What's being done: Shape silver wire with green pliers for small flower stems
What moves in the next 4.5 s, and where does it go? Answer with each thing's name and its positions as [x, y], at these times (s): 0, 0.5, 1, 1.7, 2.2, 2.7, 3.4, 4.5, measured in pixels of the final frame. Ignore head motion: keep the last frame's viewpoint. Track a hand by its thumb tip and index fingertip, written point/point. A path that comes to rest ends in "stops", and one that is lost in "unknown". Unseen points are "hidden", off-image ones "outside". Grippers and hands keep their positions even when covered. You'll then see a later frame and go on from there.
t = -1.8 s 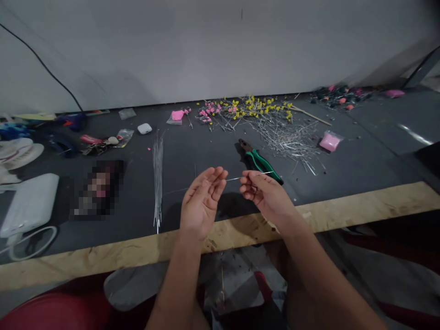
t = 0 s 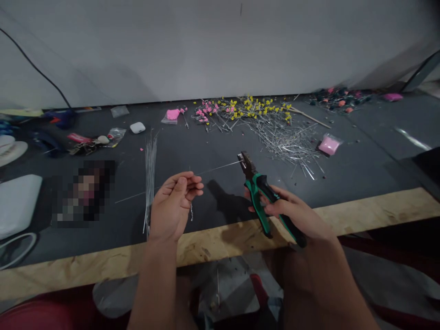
green-handled pliers: [261, 196] [243, 199] [234, 198] [233, 197] [232, 197] [231, 197] [254, 189] [253, 189]
single silver wire: [180, 182] [186, 186] [188, 185] [182, 185] [182, 186] [181, 186] [182, 185] [214, 180]
left hand: [187, 177]/[191, 176] [198, 181]/[203, 180] [202, 177]/[206, 176] [196, 178]/[200, 178] [196, 177]/[200, 177] [196, 177]/[199, 176] [196, 180]/[200, 179] [220, 197]/[228, 197]
right hand: [264, 207]/[252, 191] [242, 218]/[234, 204] [230, 218]/[226, 209] [230, 219]/[225, 209] [232, 216]/[227, 210] [230, 214]/[228, 210] [254, 195]/[253, 182] [272, 162]/[283, 143]

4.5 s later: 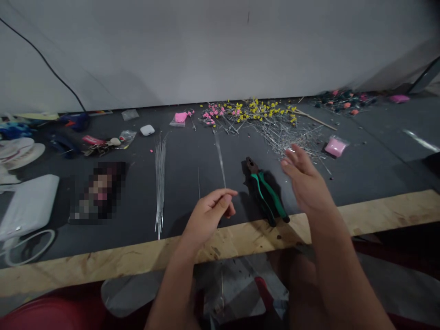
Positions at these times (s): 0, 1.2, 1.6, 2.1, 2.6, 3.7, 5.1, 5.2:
single silver wire: [223, 179] [221, 176] [223, 185] [220, 187] [217, 197] [241, 204] [272, 214] [274, 216]
left hand: [230, 195]/[237, 196] [191, 183]/[200, 181] [207, 186]/[210, 183] [206, 187]/[210, 184] [196, 185]/[202, 195] [221, 197]/[237, 203] [260, 219]/[260, 205] [262, 220]/[260, 206]
right hand: [280, 162]/[291, 143] [260, 163]/[251, 163] [230, 181]/[222, 181] [231, 182]/[224, 181] [231, 190]/[224, 203] [249, 175]/[254, 193] [266, 167]/[276, 186] [269, 167]/[279, 184]

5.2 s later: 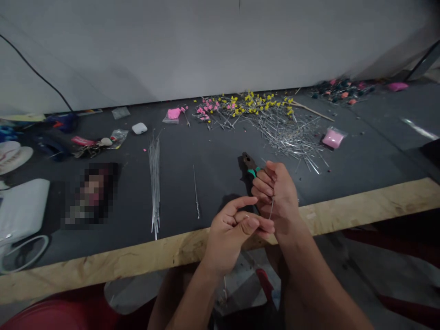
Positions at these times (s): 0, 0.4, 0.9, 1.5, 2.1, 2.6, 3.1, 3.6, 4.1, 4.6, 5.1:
single silver wire: [271, 213] [266, 209] [234, 195] [209, 193] [200, 207] [194, 224] [201, 219] [205, 217] [228, 202] [220, 193] [216, 194]
left hand: [258, 218]/[257, 203] [242, 215]/[243, 199] [221, 204]/[222, 201] [183, 187]/[189, 191] [175, 191]/[172, 206] [163, 197]/[159, 216] [169, 196]/[164, 215] [168, 196]/[164, 214] [195, 189]/[207, 196] [187, 184]/[204, 181] [185, 184]/[203, 193]
right hand: [265, 162]/[276, 180] [270, 156]/[277, 175] [252, 161]/[246, 177] [227, 187]/[222, 190] [213, 202]/[202, 208] [209, 212]/[202, 229] [222, 206]/[219, 226] [232, 204]/[232, 222] [254, 179]/[250, 189] [234, 184]/[226, 190] [224, 191]/[211, 201]

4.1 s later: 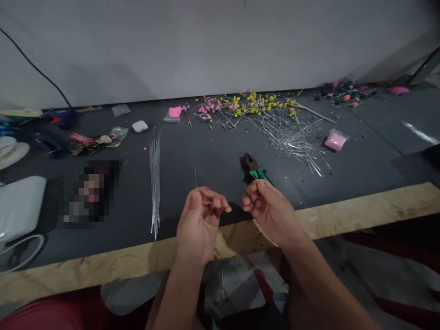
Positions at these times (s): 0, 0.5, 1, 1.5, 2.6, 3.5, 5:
single silver wire: [232, 204] [223, 194] [220, 196] [222, 209] [228, 197] [206, 209] [221, 195]
left hand: [198, 189]/[210, 197] [190, 185]/[207, 182] [187, 185]/[206, 194] [188, 186]/[201, 209] [205, 188]/[209, 186] [200, 185]/[198, 183] [194, 184]/[198, 188]
right hand: [258, 180]/[254, 191] [239, 185]/[230, 192] [228, 193]/[215, 202] [234, 195]/[227, 211] [242, 187]/[232, 192] [239, 209]/[227, 190] [238, 189]/[229, 193]

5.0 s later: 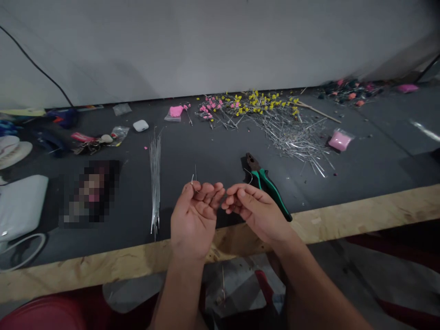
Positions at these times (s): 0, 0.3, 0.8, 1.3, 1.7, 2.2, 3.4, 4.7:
single silver wire: [221, 196] [215, 203] [208, 211] [207, 205] [208, 207] [208, 220] [263, 211] [263, 193]
left hand: [193, 185]/[197, 189] [182, 186]/[190, 193] [173, 180]/[178, 189] [171, 180]/[179, 189] [172, 179]/[179, 188] [175, 180]/[182, 192] [248, 212]/[249, 213] [269, 224]/[275, 234]
right hand: [238, 191]/[229, 194] [232, 194]/[223, 197] [233, 195]/[229, 213] [228, 199]/[220, 204] [229, 203]/[223, 208] [231, 212]/[231, 227] [284, 159]/[275, 183] [252, 167]/[266, 182]

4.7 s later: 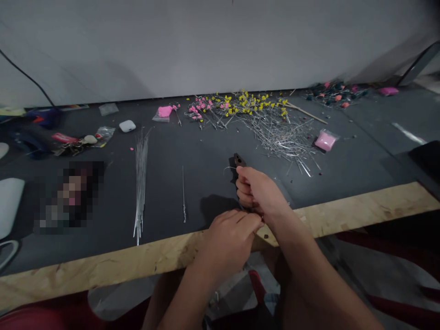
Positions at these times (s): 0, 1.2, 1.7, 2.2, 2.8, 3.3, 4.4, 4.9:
single silver wire: [246, 194] [242, 189] [243, 185] [238, 193] [241, 183] [212, 204] [223, 186] [222, 198]
right hand: [236, 169]/[249, 183] [236, 168]/[228, 171] [235, 169]/[224, 172] [238, 169]/[230, 169] [248, 167]/[241, 165] [249, 166]/[239, 166] [247, 169]/[250, 162] [234, 181]/[231, 177]

